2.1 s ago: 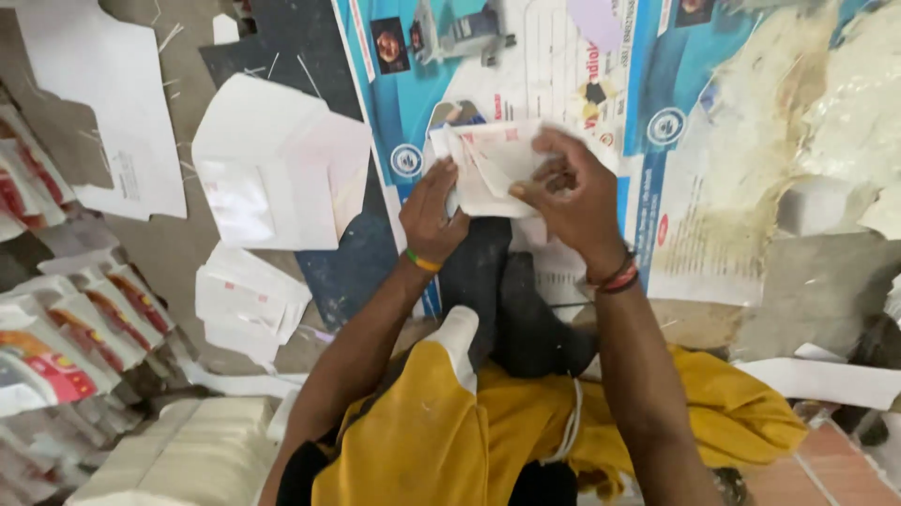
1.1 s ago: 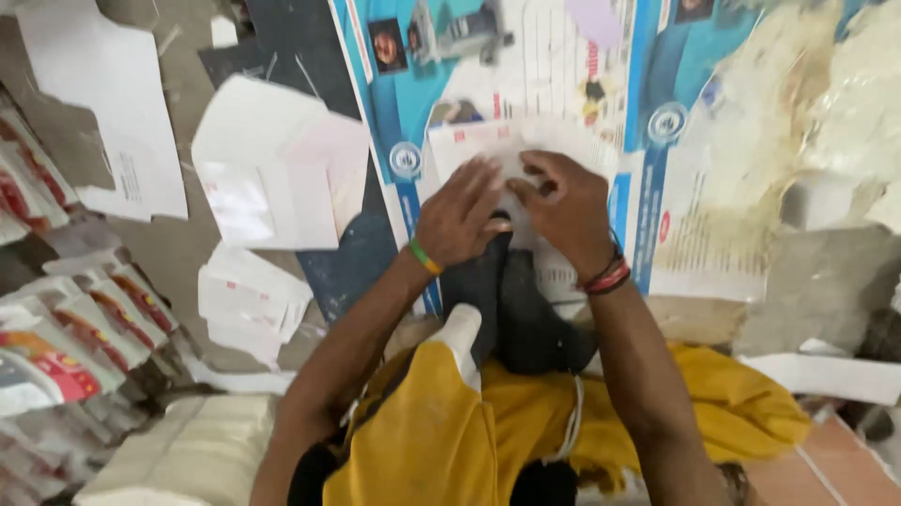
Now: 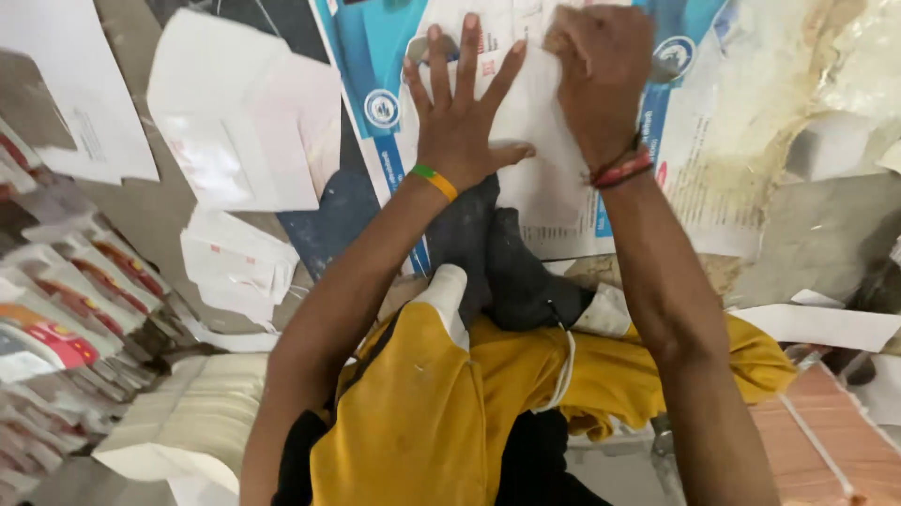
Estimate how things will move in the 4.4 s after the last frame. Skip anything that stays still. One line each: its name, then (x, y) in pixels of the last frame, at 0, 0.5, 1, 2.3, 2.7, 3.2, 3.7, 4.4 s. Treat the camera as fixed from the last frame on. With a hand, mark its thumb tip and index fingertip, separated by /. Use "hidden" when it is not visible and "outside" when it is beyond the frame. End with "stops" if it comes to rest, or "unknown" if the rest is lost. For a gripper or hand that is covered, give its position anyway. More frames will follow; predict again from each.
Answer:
stack of white printed envelope blanks: (524, 119) (550, 148) (578, 172) (563, 153) stops
stack of white printed envelope blanks: (242, 119) (242, 119) (242, 119) (230, 117) (258, 171) (555, 166) (527, 183) (488, 159)
gray creasing bar: (566, 34) (563, 254) (580, 281) stops
left hand: (531, 163)/(521, 56) (532, 163)/(525, 62) (572, 179)/(581, 77) (245, 167)/(234, 144) (191, 161)/(112, 139) (432, 114)/(474, 81) (453, 140)/(490, 122) (454, 193)/(473, 162)
right hand: (559, 63)/(556, 51) (555, 260)/(565, 242) (666, 186)/(690, 131) (311, 159)/(338, 125) (328, 185)/(343, 176) (539, 190)/(551, 178) (499, 239)/(508, 227) (573, 162)/(579, 138)

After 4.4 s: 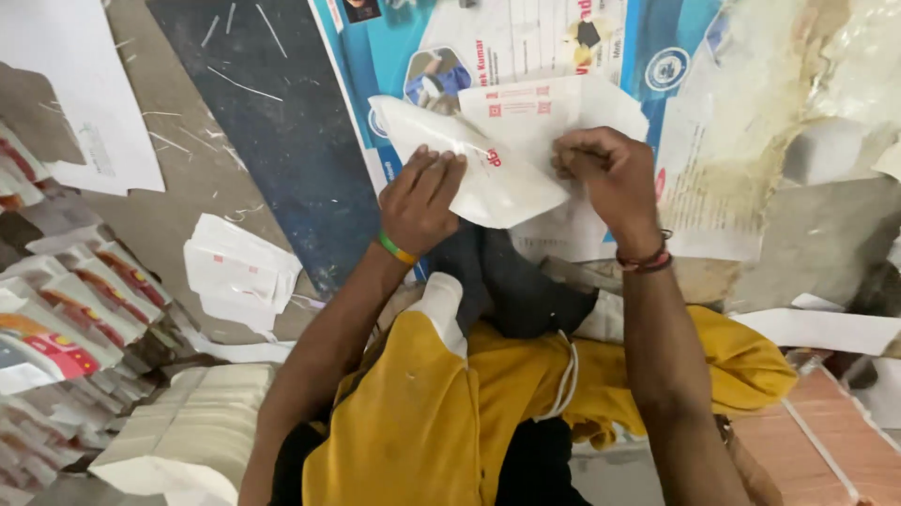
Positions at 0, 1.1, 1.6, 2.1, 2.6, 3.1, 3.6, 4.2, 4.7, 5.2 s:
stack of white printed envelope blanks: (472, 166) (469, 160) (467, 179) (479, 147) (474, 160) (466, 174) (468, 159) (465, 159) (471, 158) (468, 135)
left hand: (443, 201)/(460, 169) (437, 189)/(448, 159) (438, 197)/(447, 166) (443, 191)/(446, 163) (439, 189)/(443, 163) (442, 200)/(439, 168) (435, 195)/(435, 168) (437, 183)/(435, 157) (443, 197)/(430, 170) (456, 210)/(434, 152)
right hand: (562, 165)/(567, 140) (543, 158)/(567, 127) (545, 166)/(563, 130) (540, 160)/(555, 125) (530, 149)/(554, 113) (529, 155)/(542, 120) (515, 158)/(541, 119) (526, 137)/(543, 106) (516, 159)/(531, 117) (530, 149)/(521, 152)

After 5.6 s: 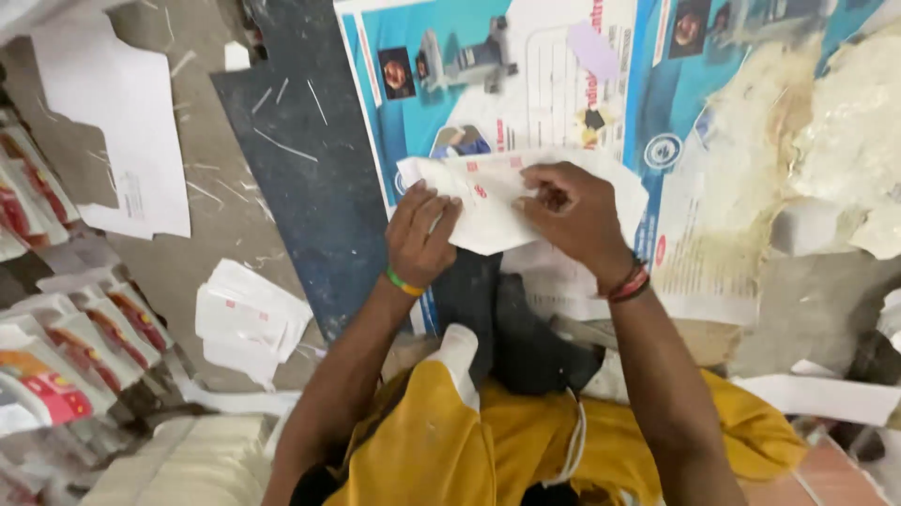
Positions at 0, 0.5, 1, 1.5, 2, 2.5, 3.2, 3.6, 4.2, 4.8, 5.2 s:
stack of white printed envelope blanks: (496, 200) (499, 183) (500, 176) (495, 168) (491, 187) (488, 180) (491, 172) (486, 173) (480, 162) (477, 173) (474, 166)
left hand: (447, 203)/(454, 183) (444, 197)/(462, 173) (437, 187)/(448, 167) (446, 189)/(461, 170) (442, 194)/(446, 177) (445, 207)/(446, 190) (435, 208)/(443, 186) (436, 211)/(440, 187) (434, 205)/(436, 178) (429, 214)/(433, 184) (425, 202)/(428, 176)
right hand: (546, 161)/(550, 145) (540, 163)/(538, 146) (530, 207)/(531, 182) (524, 158)/(537, 124) (532, 178)/(544, 138) (514, 197)/(536, 155) (519, 178)/(537, 143) (525, 184)/(538, 158) (509, 177)/(526, 138) (499, 188)/(513, 146) (504, 160)/(522, 130)

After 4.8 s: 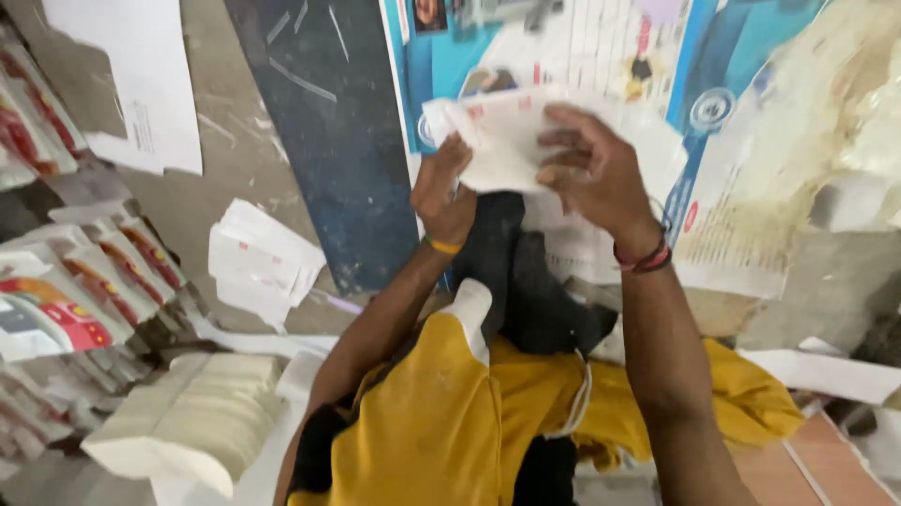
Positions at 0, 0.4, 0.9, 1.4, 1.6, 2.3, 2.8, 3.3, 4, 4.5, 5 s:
stack of white printed envelope blanks: (510, 141) (507, 133) (503, 148) (504, 146) (500, 137) (499, 130) (498, 157) (553, 155) (556, 160) (548, 133) (575, 159)
gray creasing bar: (591, 291) (591, 291) (591, 291) (591, 291) (591, 291) (591, 291) (591, 291) (563, 261) (588, 215) (570, 42) (659, 309)
left hand: (454, 180)/(462, 149) (452, 168)/(458, 141) (453, 175)/(459, 148) (452, 184)/(454, 152) (461, 171)/(451, 140) (471, 168)/(448, 138) (499, 200)/(417, 133) (528, 137)/(529, 74) (536, 170)/(519, 71) (541, 167)/(519, 53) (532, 186)/(526, 62)
right hand: (531, 158)/(551, 114) (538, 129)/(561, 98) (535, 142)/(552, 109) (520, 150)/(545, 103) (520, 133)/(542, 93) (516, 155)/(528, 99) (519, 145)/(538, 107) (558, 281)/(565, 245) (575, 226)/(569, 215) (544, 155)/(540, 148) (512, 227)/(539, 185)

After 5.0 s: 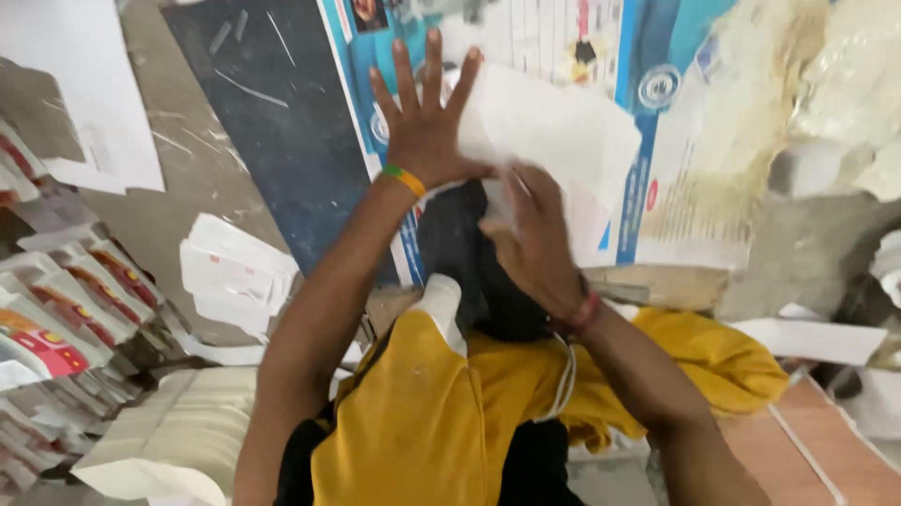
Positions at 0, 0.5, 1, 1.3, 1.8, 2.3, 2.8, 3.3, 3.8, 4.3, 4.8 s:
stack of white printed envelope blanks: (535, 148) (528, 137) (474, 121) (512, 123) (570, 141) (516, 203) (538, 189) (514, 206) (523, 196) (539, 190) (524, 206)
left hand: (497, 178)/(474, 53) (488, 164)/(473, 46) (466, 154)/(423, 98) (538, 153)/(533, 58) (442, 197)/(418, 94) (447, 170)/(449, 79) (458, 255)/(466, 149) (464, 181)/(453, 122) (398, 166)/(484, 136) (399, 167)/(493, 167) (425, 144)/(485, 164)
right hand: (476, 223)/(499, 177) (586, 157)/(628, 139) (518, 150)/(529, 151) (555, 115)/(572, 92) (551, 175)/(587, 138) (665, 163)/(591, 115) (621, 234)/(608, 152) (548, 235)/(618, 169) (450, 274)/(463, 209) (429, 233)/(453, 153) (671, 175)/(569, 144)

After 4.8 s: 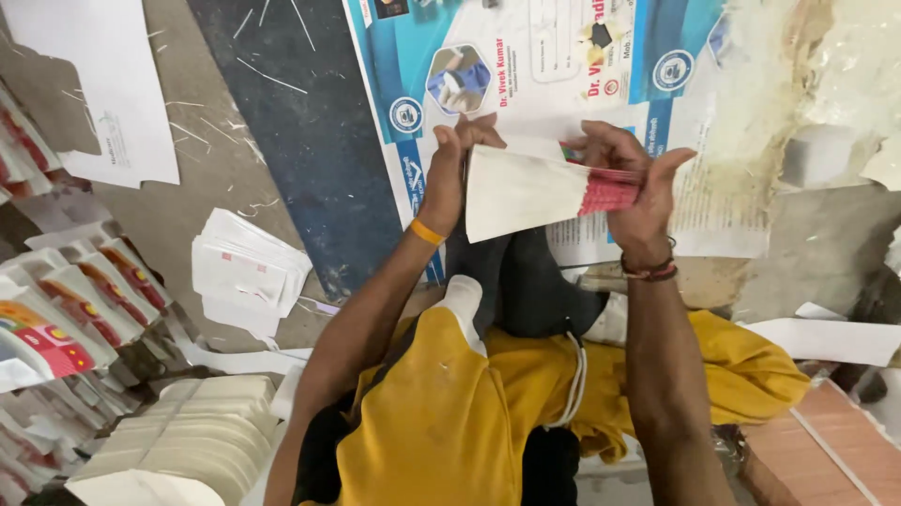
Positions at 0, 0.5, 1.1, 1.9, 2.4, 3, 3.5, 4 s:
stack of white printed envelope blanks: (542, 190) (539, 157) (506, 183) (553, 162) (544, 185) (541, 180) (535, 156) (569, 61)
left hand: (445, 127)/(502, 151) (508, 136)/(514, 113) (503, 154)/(503, 183) (501, 148)/(494, 98) (496, 168)/(501, 138) (489, 170)/(495, 145) (491, 175)/(501, 146) (532, 158)/(541, 131)
right hand: (692, 154)/(587, 129) (476, 244)/(528, 145) (498, 217)/(510, 192) (615, 157)/(638, 122) (588, 216)/(675, 169) (527, 231)/(521, 212) (533, 210)/(525, 190) (545, 72)/(610, 15)

